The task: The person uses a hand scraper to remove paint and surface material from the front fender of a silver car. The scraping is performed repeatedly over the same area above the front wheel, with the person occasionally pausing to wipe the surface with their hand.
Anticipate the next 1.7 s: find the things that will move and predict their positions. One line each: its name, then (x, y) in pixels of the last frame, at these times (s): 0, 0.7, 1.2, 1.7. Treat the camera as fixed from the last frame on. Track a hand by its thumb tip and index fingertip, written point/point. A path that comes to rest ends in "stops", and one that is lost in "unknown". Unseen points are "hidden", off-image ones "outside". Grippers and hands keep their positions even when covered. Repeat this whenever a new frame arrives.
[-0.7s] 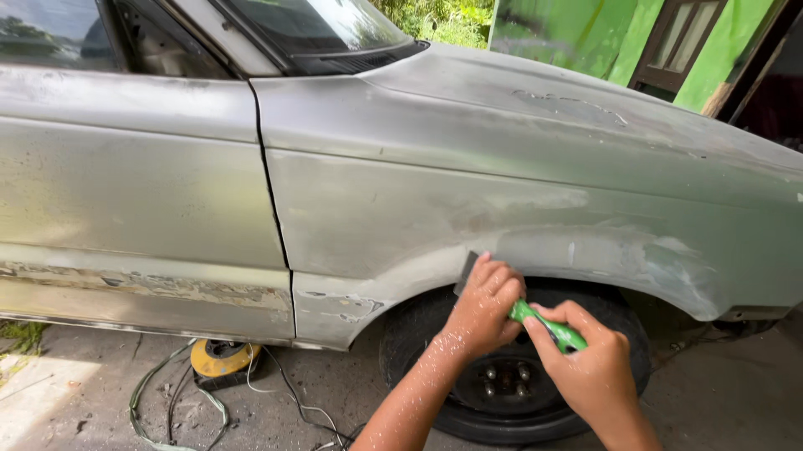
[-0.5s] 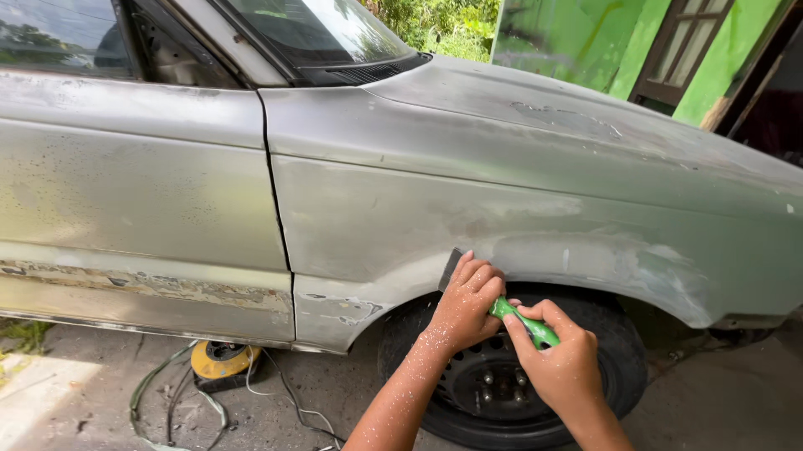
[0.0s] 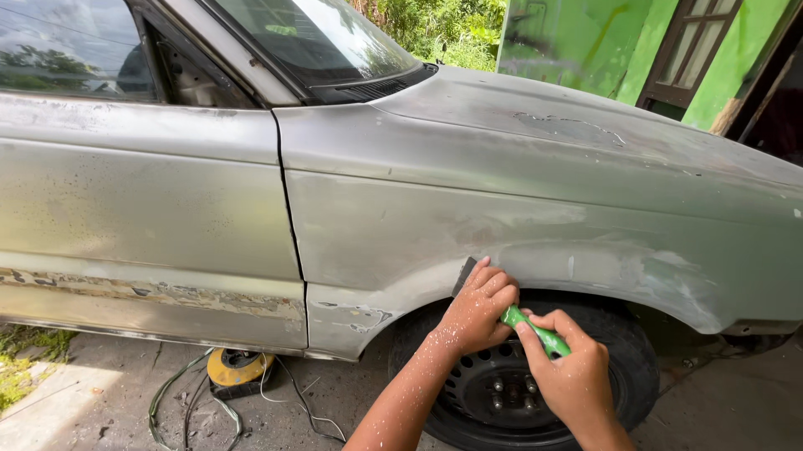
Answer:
green-handled paint scraper: (511, 313) (508, 316) (507, 318) (504, 330)
left hand: (521, 310)/(509, 303) (526, 311)/(503, 305) (528, 312)/(502, 309) (525, 324)/(499, 323)
right hand: (523, 327)/(527, 333) (519, 332)/(523, 338) (519, 334)/(523, 339) (512, 348)/(517, 354)

